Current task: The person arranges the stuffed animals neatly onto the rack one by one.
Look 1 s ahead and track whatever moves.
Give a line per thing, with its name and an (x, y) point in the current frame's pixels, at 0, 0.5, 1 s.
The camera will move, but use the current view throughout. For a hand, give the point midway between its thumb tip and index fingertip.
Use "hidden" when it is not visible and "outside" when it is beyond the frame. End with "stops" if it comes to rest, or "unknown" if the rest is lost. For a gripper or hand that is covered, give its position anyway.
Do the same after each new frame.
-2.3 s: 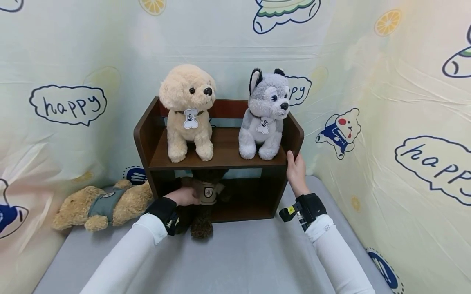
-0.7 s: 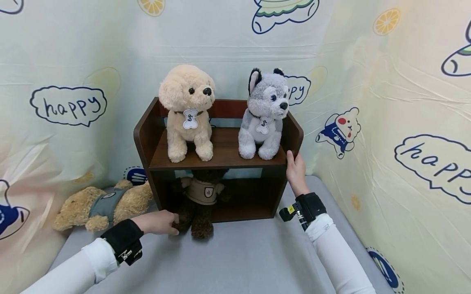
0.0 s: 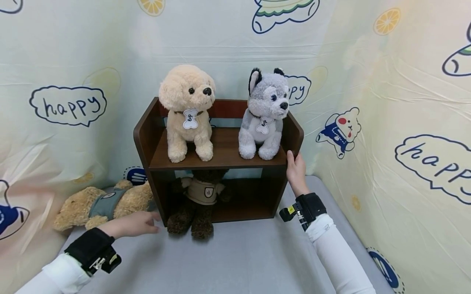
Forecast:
left hand: (153, 228) (141, 220) (124, 211)

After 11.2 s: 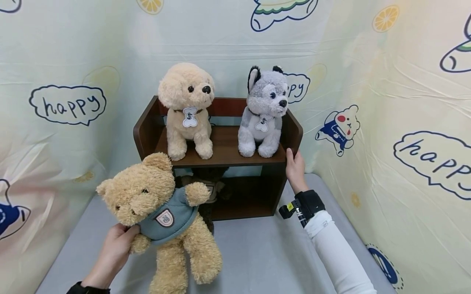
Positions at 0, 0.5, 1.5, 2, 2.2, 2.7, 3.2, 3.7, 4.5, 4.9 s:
tan teddy bear in blue-green shirt: (168, 218) (185, 216) (216, 205) (227, 203) (232, 203) (239, 201) (244, 200) (248, 197) stops
left hand: (133, 226) (150, 216) (185, 197) (197, 193) (201, 192) (211, 192) (219, 191) (224, 185) (227, 186) (224, 184)

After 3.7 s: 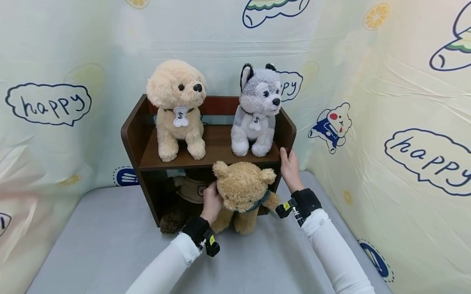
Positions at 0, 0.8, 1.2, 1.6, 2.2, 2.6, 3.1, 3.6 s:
tan teddy bear in blue-green shirt: (242, 197) (245, 195) (243, 193) (242, 191) (241, 189) (239, 186) (239, 190) hidden
left hand: (218, 186) (221, 186) (217, 184) (217, 179) (216, 174) (214, 170) (217, 173) unknown

